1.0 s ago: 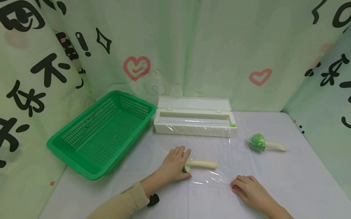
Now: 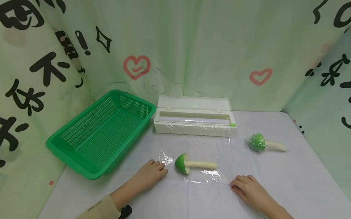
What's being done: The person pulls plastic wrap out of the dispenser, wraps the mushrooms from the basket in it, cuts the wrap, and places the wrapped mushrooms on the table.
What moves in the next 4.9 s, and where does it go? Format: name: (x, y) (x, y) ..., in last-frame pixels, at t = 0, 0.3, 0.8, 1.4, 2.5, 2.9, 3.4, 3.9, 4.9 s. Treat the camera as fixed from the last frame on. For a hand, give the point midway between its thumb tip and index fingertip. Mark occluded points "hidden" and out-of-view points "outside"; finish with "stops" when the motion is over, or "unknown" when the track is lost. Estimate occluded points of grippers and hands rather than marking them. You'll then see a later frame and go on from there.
green-capped toy mushroom: (192, 164) (192, 164) (191, 159) (191, 153) (190, 149) (190, 149) (189, 148) (190, 147) (192, 145)
clear plastic wrap sheet: (196, 157) (196, 156) (197, 152) (197, 146) (197, 144) (196, 144) (196, 142) (195, 140) (196, 138)
left hand: (168, 172) (168, 172) (168, 165) (168, 149) (175, 142) (176, 142) (176, 142) (181, 138) (189, 144)
right hand: (235, 186) (235, 181) (238, 166) (233, 149) (225, 148) (222, 142) (201, 152) (200, 149) (201, 148)

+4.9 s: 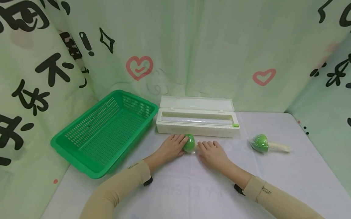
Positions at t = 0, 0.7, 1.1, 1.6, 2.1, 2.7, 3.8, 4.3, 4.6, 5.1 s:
green-capped toy mushroom: (194, 145) (196, 134) (197, 119) (199, 102) (199, 94) (201, 88) (198, 143) (196, 163) (195, 163) (196, 160)
clear plastic wrap sheet: (198, 139) (198, 132) (200, 120) (201, 111) (201, 106) (202, 102) (201, 136) (199, 145) stops
left hand: (191, 144) (192, 133) (193, 118) (194, 103) (194, 94) (196, 89) (192, 141) (191, 159) (192, 160) (193, 156)
right hand: (203, 149) (210, 135) (214, 119) (215, 103) (217, 95) (220, 90) (216, 146) (210, 165) (208, 165) (207, 162)

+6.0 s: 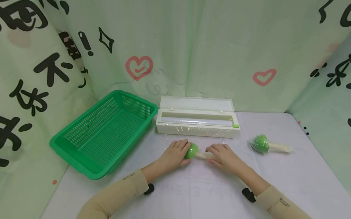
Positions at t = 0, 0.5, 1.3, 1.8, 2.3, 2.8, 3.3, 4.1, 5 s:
green-capped toy mushroom: (197, 154) (198, 149) (197, 144) (197, 143) (197, 144) (199, 141) stops
clear plastic wrap sheet: (200, 141) (199, 140) (199, 138) (199, 137) (201, 140) (208, 142) stops
left hand: (195, 151) (195, 146) (194, 142) (194, 141) (195, 141) (208, 129) (228, 124) (240, 126) (233, 125)
right hand: (210, 155) (207, 152) (207, 146) (208, 146) (212, 141) (234, 126) (238, 126) stops

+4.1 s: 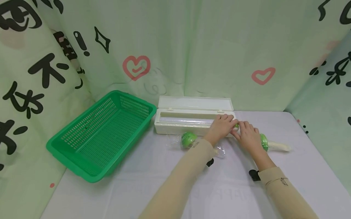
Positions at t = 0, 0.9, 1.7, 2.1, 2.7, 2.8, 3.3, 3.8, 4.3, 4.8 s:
left hand: (239, 125) (233, 125) (222, 125) (219, 125) (180, 122) (176, 122) (162, 121) (169, 123) (169, 124) (171, 125)

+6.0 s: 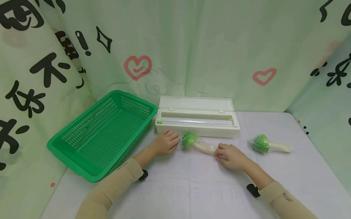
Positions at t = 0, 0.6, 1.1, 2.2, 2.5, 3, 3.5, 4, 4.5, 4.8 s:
clear plastic wrap sheet: (200, 144) (200, 146) (200, 145) (202, 147) (202, 147) (198, 145) (192, 145) (193, 145) (195, 145) (195, 144)
left hand: (183, 141) (189, 152) (187, 140) (195, 148) (194, 146) (195, 144) (186, 137) (182, 141) (195, 141) (199, 147)
right hand: (220, 157) (220, 157) (220, 158) (220, 157) (221, 158) (209, 145) (205, 147) stops

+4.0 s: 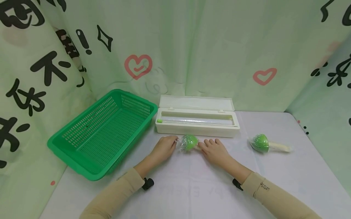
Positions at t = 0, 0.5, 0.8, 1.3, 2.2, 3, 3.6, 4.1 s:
clear plastic wrap sheet: (192, 144) (195, 144) (195, 143) (195, 144) (196, 144) (200, 147) stops
left hand: (182, 141) (195, 141) (199, 147) (188, 145) (196, 143) (200, 143) stops

